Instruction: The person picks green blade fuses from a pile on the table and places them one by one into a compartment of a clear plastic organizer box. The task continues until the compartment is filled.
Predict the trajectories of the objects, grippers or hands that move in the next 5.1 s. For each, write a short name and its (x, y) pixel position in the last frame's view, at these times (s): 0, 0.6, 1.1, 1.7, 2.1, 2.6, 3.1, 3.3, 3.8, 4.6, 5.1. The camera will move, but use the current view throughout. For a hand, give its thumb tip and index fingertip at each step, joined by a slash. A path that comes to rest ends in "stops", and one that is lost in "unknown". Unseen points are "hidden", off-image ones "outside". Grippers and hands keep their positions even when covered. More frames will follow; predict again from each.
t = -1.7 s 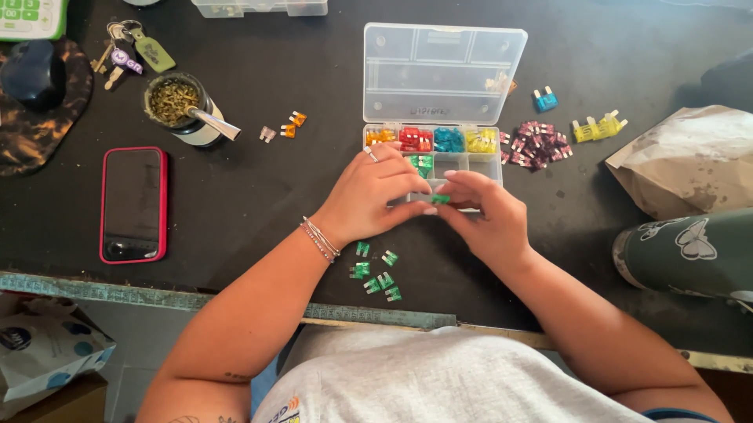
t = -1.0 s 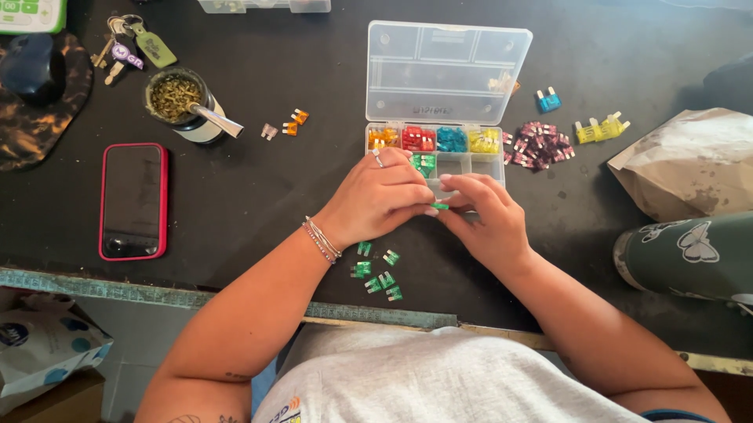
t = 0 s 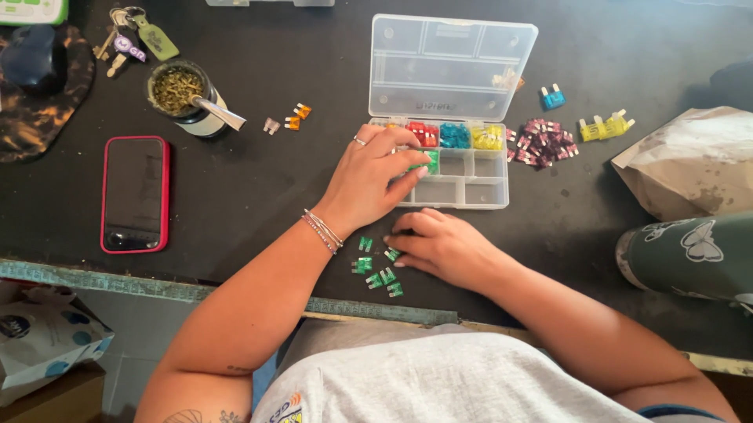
green blade fuse: (392, 253) (438, 198) (438, 197) (419, 169) hidden hidden hidden hidden hidden hidden hidden
green blade fuse: (394, 289) (394, 289) (394, 289) (394, 289) (394, 289) (392, 288) (407, 236) (434, 201) (434, 198) (425, 164) hidden
left hand: (420, 169)/(423, 163) (436, 206)/(433, 190) (431, 192)/(429, 188) (421, 178)/(425, 162) (402, 161)/(421, 158) (416, 170)/(419, 163) (426, 179)/(425, 172) (439, 205)/(433, 188) (433, 197)/(430, 191) (420, 168)/(433, 149) (414, 170)/(432, 145)
right hand: (394, 259)/(392, 241) (445, 199)/(448, 192) (441, 202)/(446, 193) (443, 194)/(446, 183) (401, 285)/(398, 257) (400, 308)/(388, 271) (414, 245)/(409, 236) (441, 200)/(442, 192) (433, 205)/(438, 193) (441, 170)/(435, 160) (409, 234)/(407, 224)

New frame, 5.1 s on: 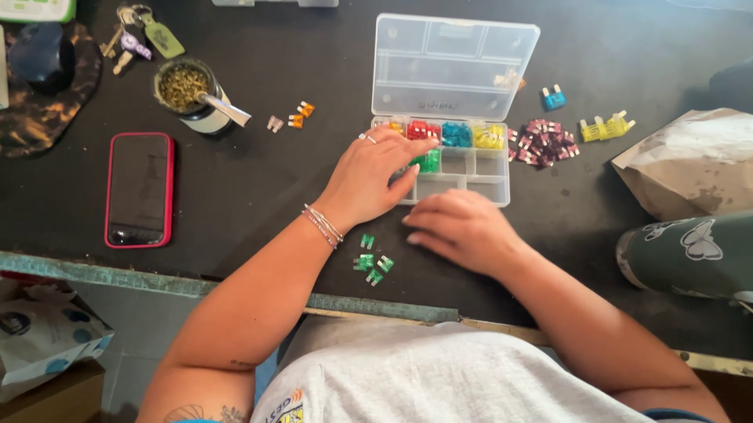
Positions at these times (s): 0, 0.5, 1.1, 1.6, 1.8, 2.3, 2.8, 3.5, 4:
green blade fuse: (385, 263) (389, 245) (439, 190) (436, 162) (429, 159) (428, 161) hidden hidden hidden
left hand: (416, 168)/(434, 143) (420, 165)/(434, 147) (431, 183)/(429, 182) (423, 161)/(431, 155) (415, 161)/(431, 140) (420, 171)/(435, 135) (422, 167)/(441, 142) (401, 151)/(423, 131) (430, 186)/(437, 172)
right hand: (410, 231)/(409, 221) (393, 257)/(387, 248) (438, 197)/(445, 187) (449, 172)/(447, 164) (444, 166)/(436, 158) (443, 171)/(439, 159) (388, 261)/(385, 241) (377, 271)/(378, 259) (382, 263)/(380, 257)

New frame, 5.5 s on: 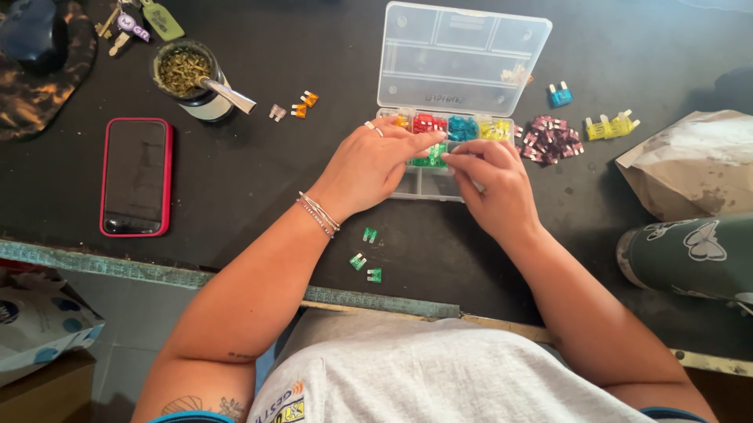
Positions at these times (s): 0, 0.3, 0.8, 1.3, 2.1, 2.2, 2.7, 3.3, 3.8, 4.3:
green blade fuse: (440, 150) (435, 153) (434, 153) (437, 155) (468, 149) (463, 155) (442, 154) stops
left hand: (403, 151)/(441, 136) (402, 152)/(440, 125) (407, 156)/(444, 128) (413, 158)/(447, 128) (427, 171)/(449, 132) (428, 172)/(450, 132) (429, 173)/(448, 132) (422, 170)/(442, 125) (433, 174)/(458, 141) (427, 164)/(451, 128)
right hand: (454, 165)/(446, 158) (459, 173)/(443, 158) (457, 173)/(442, 158) (450, 175)/(446, 151) (465, 158)/(473, 137) (462, 160)/(465, 145) (457, 151)/(452, 158) (457, 147)/(450, 153) (476, 171)/(461, 162) (442, 168)/(443, 153)

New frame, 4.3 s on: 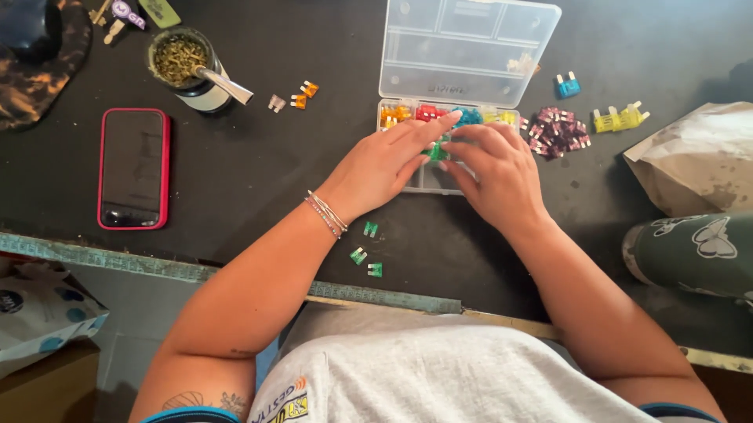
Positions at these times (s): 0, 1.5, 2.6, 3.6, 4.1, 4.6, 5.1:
green blade fuse: (371, 229) (373, 236) (433, 144) (433, 144) hidden hidden hidden
green blade fuse: (375, 269) (375, 269) (375, 269) (375, 269) (371, 269) (368, 254) (376, 251)
left hand: (429, 157)/(454, 119) (395, 124)/(418, 91) (419, 148)/(442, 106) (424, 149)/(445, 113) (405, 133)/(427, 101) (432, 166)/(455, 130) (431, 160)/(450, 120)
right hand: (445, 160)/(445, 146) (370, 243)/(370, 228) (440, 160)/(439, 136) (440, 167)/(438, 137) (366, 289)/(369, 269) (384, 271)/(369, 260) (395, 261)/(378, 258)

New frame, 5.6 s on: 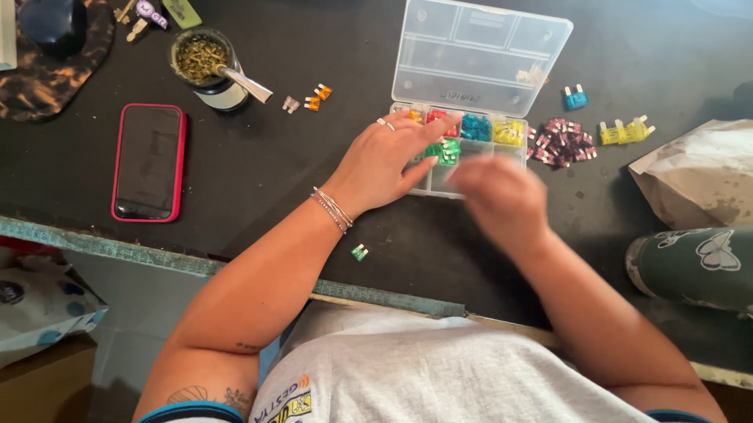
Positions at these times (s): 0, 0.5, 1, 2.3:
green blade fuse: (416, 196) (444, 147) (447, 149) (436, 149)
right hand: (461, 183)/(452, 182) (450, 137)/(446, 135) (460, 149)/(455, 142) (449, 167)/(445, 162)

